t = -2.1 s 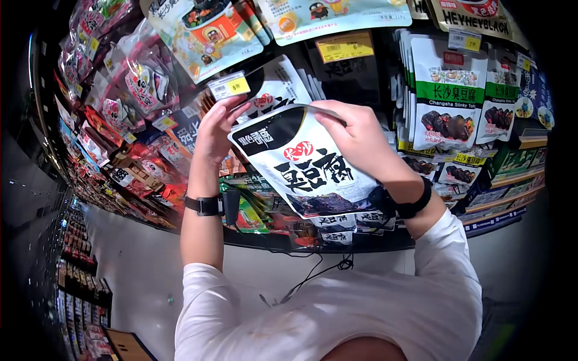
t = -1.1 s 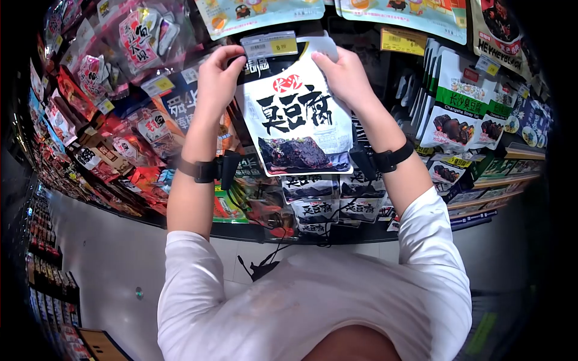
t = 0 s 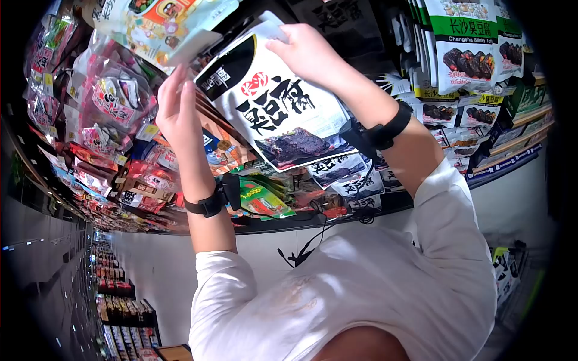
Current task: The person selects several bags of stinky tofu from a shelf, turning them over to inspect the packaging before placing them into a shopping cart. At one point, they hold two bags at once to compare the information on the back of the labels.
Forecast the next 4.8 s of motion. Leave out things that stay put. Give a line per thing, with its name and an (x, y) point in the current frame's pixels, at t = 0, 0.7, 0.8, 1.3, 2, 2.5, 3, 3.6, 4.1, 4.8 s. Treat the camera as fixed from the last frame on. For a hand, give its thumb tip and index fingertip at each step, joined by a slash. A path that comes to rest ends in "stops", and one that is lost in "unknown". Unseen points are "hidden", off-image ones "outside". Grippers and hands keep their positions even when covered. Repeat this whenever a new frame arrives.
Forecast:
white and black stinky tofu bag: (271, 101) (274, 105) (277, 107) (266, 104) (259, 107) (256, 108) (256, 104) (266, 107) (274, 99) (274, 99)
white and black stinky tofu bag: (339, 16) (339, 16) (339, 16) (339, 16) (339, 16) (339, 16) (339, 16) (339, 16) (339, 16) (347, 27)
white and yellow price tag holder: (194, 49) (208, 61) (205, 61) (201, 64) (193, 65) (195, 66) (195, 66) (206, 64) (210, 61) (210, 61)
left hand: (188, 80)/(182, 64) (220, 64)/(211, 58) (218, 59)/(213, 54) (218, 59)/(210, 52) (212, 63)/(206, 55) (213, 61)/(206, 54) (213, 58)/(206, 53) (225, 67)/(220, 57) (242, 110)/(223, 89) (339, 169)/(336, 146)
right hand: (269, 40)/(276, 41) (263, 40)/(267, 43) (271, 38)/(274, 41) (272, 40)/(273, 41) (267, 47)/(265, 44) (265, 45)/(263, 43) (264, 43)/(263, 42) (268, 46)/(273, 44) (346, 7)/(355, 5) (359, 7)/(361, 3)

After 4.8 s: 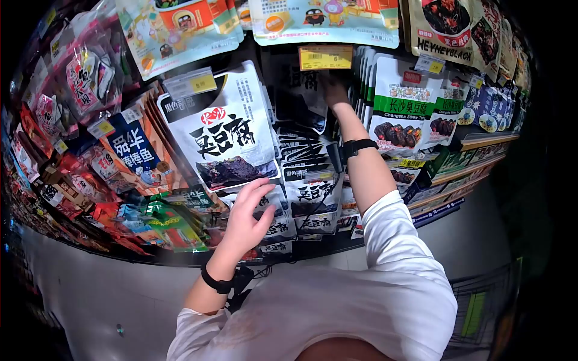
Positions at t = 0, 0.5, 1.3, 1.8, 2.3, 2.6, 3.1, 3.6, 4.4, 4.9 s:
white and black stinky tofu bag: (301, 88) (333, 123) (397, 269) (404, 325) (425, 327) (436, 345) outside outside (430, 307) (412, 312)
white and black stinky tofu bag: hidden hidden (433, 319) (433, 319) (433, 319) (433, 319) (433, 319) (438, 313) (420, 316) (401, 334)
wire shopping cart with green trim: (479, 311) (479, 311) (479, 311) (479, 311) (463, 341) (458, 338) (448, 322) (441, 319) stops
left hand: (271, 205)/(272, 185) (309, 202)/(309, 189) (333, 285)/(343, 283) (366, 343)/(371, 332) (414, 353)/(414, 344) outside outside outside (426, 329)/(431, 318) (407, 313)/(394, 310)
right hand: (319, 74)/(322, 71) (354, 93)/(354, 100) (421, 262)/(412, 258) (422, 343)/(415, 336) (479, 322)/(480, 318) (490, 319)/(493, 313) (490, 306)/(490, 306) (449, 306)/(447, 308) (438, 308)/(433, 310) (429, 309)/(424, 308)

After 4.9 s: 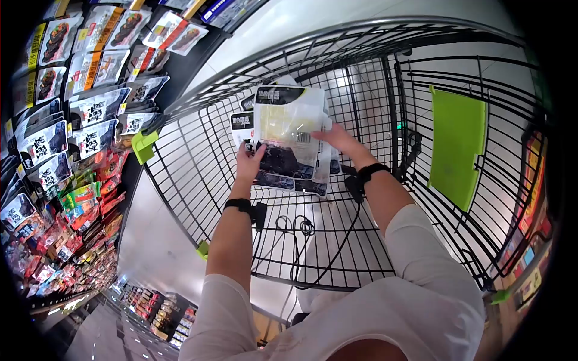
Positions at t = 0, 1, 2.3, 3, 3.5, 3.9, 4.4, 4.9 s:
white and black stinky tofu bag: (289, 134) (301, 154) (274, 164) (278, 163) (277, 181) (238, 305) outside outside
white and black stinky tofu bag: (312, 167) (281, 102) (250, 120) (256, 112) (245, 97) (134, 173) (174, 317) (124, 287)
white and black stinky tofu bag: hidden hidden (234, 168) (230, 160) (210, 171) (161, 262) (170, 328) (191, 329)
white and black stinky tofu bag: (242, 126) (249, 165) (218, 166) (215, 158) (175, 190) (127, 309) (155, 359) outside
left hand: (263, 144)/(246, 141) (287, 175)/(287, 174) (235, 178)/(250, 173) (264, 181)/(263, 173) (252, 233)/(247, 208) (211, 346)/(201, 318) outside (198, 355)/(198, 350)
right hand: (314, 130)/(313, 124) (306, 137)/(303, 138) (269, 182)/(272, 162) (291, 153)/(309, 139) (287, 200)/(299, 163) (258, 359)/(246, 336) outside outside

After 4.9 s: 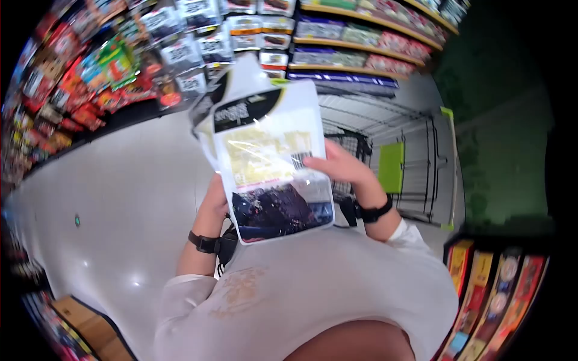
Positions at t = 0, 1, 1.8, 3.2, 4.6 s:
white and black stinky tofu bag: (273, 162) (313, 143) hidden hidden hidden
white and black stinky tofu bag: (239, 81) (230, 130) (318, 115) (263, 138) hidden
white and black stinky tofu bag: (229, 154) (287, 171) (252, 131) hidden (269, 140)
white and black stinky tofu bag: (221, 145) (296, 188) (212, 76) (221, 81) (226, 89)
left hand: (236, 163)/(246, 156) (238, 160)/(232, 147) (249, 145)/(244, 129) (242, 151)/(238, 133) (249, 155)/(245, 139)
right hand: (305, 155)/(297, 134) (318, 100)/(316, 99) (345, 114)/(336, 99) (306, 125)/(297, 107) (298, 125)/(286, 122)

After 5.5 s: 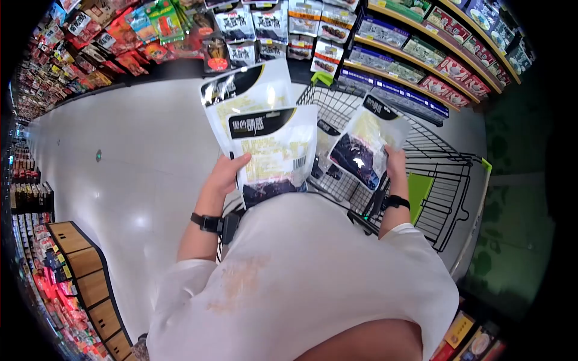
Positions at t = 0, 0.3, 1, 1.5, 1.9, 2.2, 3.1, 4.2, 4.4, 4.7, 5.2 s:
white and black stinky tofu bag: (368, 143) (342, 141) (330, 151) hidden hidden hidden hidden hidden hidden hidden hidden
white and black stinky tofu bag: (274, 155) (272, 152) (381, 139) (352, 146) hidden hidden hidden hidden hidden hidden hidden
white and black stinky tofu bag: (246, 97) (242, 90) (230, 107) (318, 111) (353, 126) (328, 136) hidden hidden hidden hidden hidden
left hand: (250, 153)/(253, 142) (248, 152)/(251, 139) (219, 127)/(226, 125) (291, 129)/(291, 131) (297, 130)/(295, 121) (256, 89)/(261, 81) unknown
right hand: (386, 144)/(386, 140) (371, 128)/(383, 129) (388, 148)/(387, 145) (357, 135)/(346, 131) (356, 147)/(353, 145) (338, 147)/(342, 147) (247, 31)/(245, 33) outside outside outside outside

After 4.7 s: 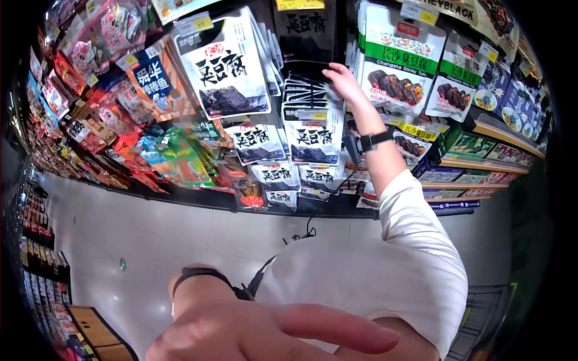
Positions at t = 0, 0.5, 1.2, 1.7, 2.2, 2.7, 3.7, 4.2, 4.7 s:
white and black stinky tofu bag: (305, 32) (305, 32) (306, 33) (310, 44) (299, 112) (238, 272) (389, 357) (451, 319) (418, 335)
left hand: (318, 297)/(342, 322) (371, 343)/(379, 329) (248, 224)/(251, 233) (269, 184)/(279, 178) (256, 224)/(256, 208) (244, 281)/(241, 263) (316, 336)/(331, 316) (375, 328)/(382, 317) (377, 324)/(383, 318)
right hand: (324, 69)/(329, 65) (319, 42)/(329, 41) (325, 38)/(332, 38) (343, 56)/(347, 60) (362, 128)/(354, 122) (255, 341)/(259, 310) outside/(399, 343) (416, 328)/(427, 308) (411, 342)/(412, 343)

